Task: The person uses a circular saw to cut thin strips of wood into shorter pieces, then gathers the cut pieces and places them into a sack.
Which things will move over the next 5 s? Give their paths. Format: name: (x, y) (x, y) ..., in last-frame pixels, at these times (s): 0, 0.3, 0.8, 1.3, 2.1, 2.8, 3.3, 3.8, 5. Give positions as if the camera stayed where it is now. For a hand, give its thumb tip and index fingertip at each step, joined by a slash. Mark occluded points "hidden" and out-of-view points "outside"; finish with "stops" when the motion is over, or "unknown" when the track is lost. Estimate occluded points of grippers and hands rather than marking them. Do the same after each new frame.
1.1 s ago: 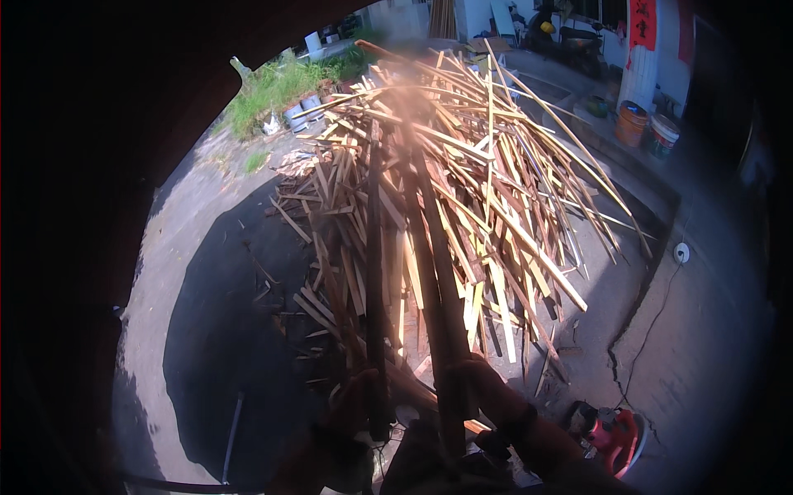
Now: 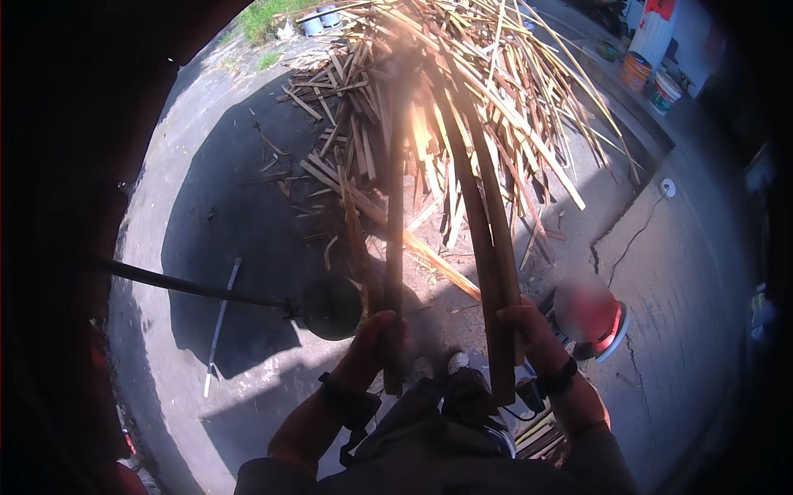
bundle of long wood strips: (477, 223) (488, 247) (542, 315) (529, 320) (506, 382) (486, 397) (493, 381) (499, 353) (511, 347)
left hand: (387, 312)/(403, 321) (403, 335)/(418, 348) (424, 380)/(435, 387) (434, 405)/(440, 408) (469, 458)/(474, 456) (474, 479)/(484, 482) (480, 477)/(482, 478) (429, 378)/(447, 384) (507, 364)/(505, 357)
right hand: (502, 310)/(489, 307) (506, 347)/(495, 339) (544, 440)/(533, 424) (531, 478)/(528, 468) (518, 474)/(515, 457) (495, 479)/(479, 468) (494, 485)/(478, 465) outside/(499, 477) outside/(511, 487)

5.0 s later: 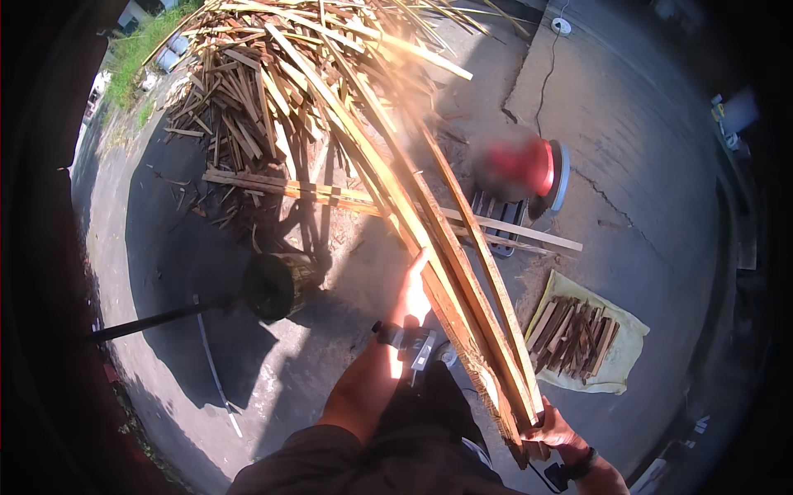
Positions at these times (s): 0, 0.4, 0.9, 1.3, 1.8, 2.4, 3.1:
bundle of long wood strips: (424, 229) (416, 208) (432, 228) (456, 276) (392, 308) (404, 311) (441, 252)
left hand: (426, 249)/(430, 245) (438, 269)/(427, 283) (455, 292)/(472, 292) (494, 368)/(517, 348) (442, 385)/(480, 362) (312, 296)/(331, 272) (387, 244)/(403, 242)
right hand: (521, 435)/(525, 390) (504, 443)/(541, 392) (519, 465)/(562, 425) (546, 482)/(580, 456) (544, 462)/(576, 436) (521, 381)/(526, 335) (539, 296)/(531, 260)

